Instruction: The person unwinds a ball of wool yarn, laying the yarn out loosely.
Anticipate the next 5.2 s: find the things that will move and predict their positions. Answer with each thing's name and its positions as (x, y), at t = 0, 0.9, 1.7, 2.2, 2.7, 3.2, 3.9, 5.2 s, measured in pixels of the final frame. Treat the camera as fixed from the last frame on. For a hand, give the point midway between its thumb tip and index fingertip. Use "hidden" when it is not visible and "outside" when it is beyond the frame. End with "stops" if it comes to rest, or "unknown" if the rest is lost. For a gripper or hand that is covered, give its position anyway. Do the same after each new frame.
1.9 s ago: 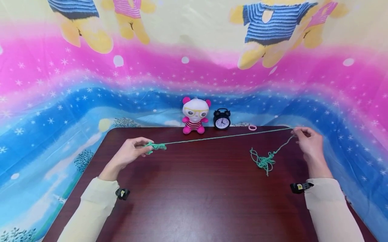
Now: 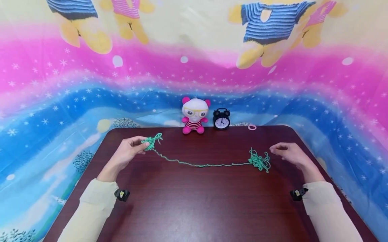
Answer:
green wool yarn: (207, 165) (205, 165) (205, 166) (201, 166) (190, 164) (169, 158) (165, 156) (185, 142)
left hand: (150, 142) (152, 142) (154, 143) stops
right hand: (273, 150) (248, 148) (214, 152) (197, 154) (183, 155) (173, 156) (170, 159) (201, 140)

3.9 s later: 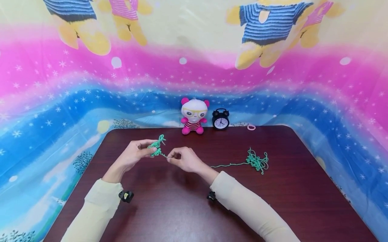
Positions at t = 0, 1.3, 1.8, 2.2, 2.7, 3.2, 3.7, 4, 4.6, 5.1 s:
green wool yarn: (165, 157) (185, 143) (193, 139) (196, 137) (199, 135) (200, 135) stops
left hand: (158, 146) (156, 145) (158, 153) (158, 153) (153, 145) (150, 148) (153, 146) (152, 146) (149, 142) (151, 146)
right hand: (169, 160) (200, 140) (210, 135) (219, 131) (229, 131) (233, 130) (236, 129) (240, 128) (244, 128) (245, 128)

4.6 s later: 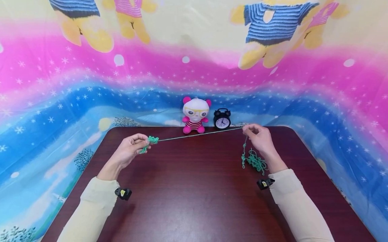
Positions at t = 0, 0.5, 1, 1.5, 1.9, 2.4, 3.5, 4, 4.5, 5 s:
green wool yarn: (204, 134) (204, 135) (205, 136) (205, 136) (205, 137) (205, 136) (206, 146) (206, 164) stops
left hand: (151, 141) (152, 145) (153, 142) (152, 139) (150, 143) (148, 141) (151, 140) (155, 139) (158, 139) (159, 140)
right hand: (246, 128) (247, 129) (250, 129) (254, 130) (254, 131) (266, 131) (273, 141) (260, 147) (234, 149) (207, 155)

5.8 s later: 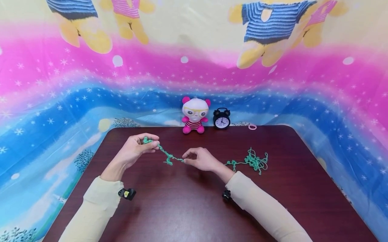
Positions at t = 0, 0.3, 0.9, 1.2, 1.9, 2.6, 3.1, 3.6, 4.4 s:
green wool yarn: (181, 160) (180, 160) (183, 150) (185, 147) (192, 140) (197, 137) (201, 136) (203, 134) (204, 133)
left hand: (159, 142) (159, 141) (161, 150) (163, 156) (160, 152) (158, 146) (154, 145) (147, 141) (146, 134)
right hand: (185, 161) (185, 164) (191, 151) (194, 147) (205, 140) (218, 134) (230, 132) (241, 130) (253, 129)

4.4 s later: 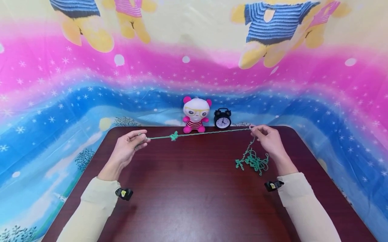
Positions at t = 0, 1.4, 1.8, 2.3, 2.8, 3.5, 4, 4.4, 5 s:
green wool yarn: (205, 133) (206, 164) (206, 164) (205, 164) (198, 164) (175, 157) (181, 149) (198, 139) (203, 133)
left hand: (147, 133) (150, 131) (153, 133) (155, 134) (157, 135) (160, 136) (152, 133) (152, 135) (150, 136)
right hand: (255, 130) (257, 146) (237, 148) (210, 152) (194, 156) (180, 160) (191, 155) (214, 140) (245, 129)

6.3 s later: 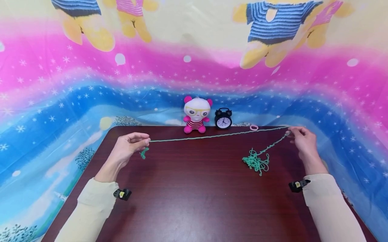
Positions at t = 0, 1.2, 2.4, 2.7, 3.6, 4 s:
green wool yarn: (211, 136) (213, 158) (211, 162) (211, 163) (233, 160) (233, 160)
left hand: (151, 139) (156, 140) (163, 142) (164, 142) (169, 143) (169, 144)
right hand: (293, 128) (282, 142) (226, 144) (210, 148) (181, 151) (176, 152)

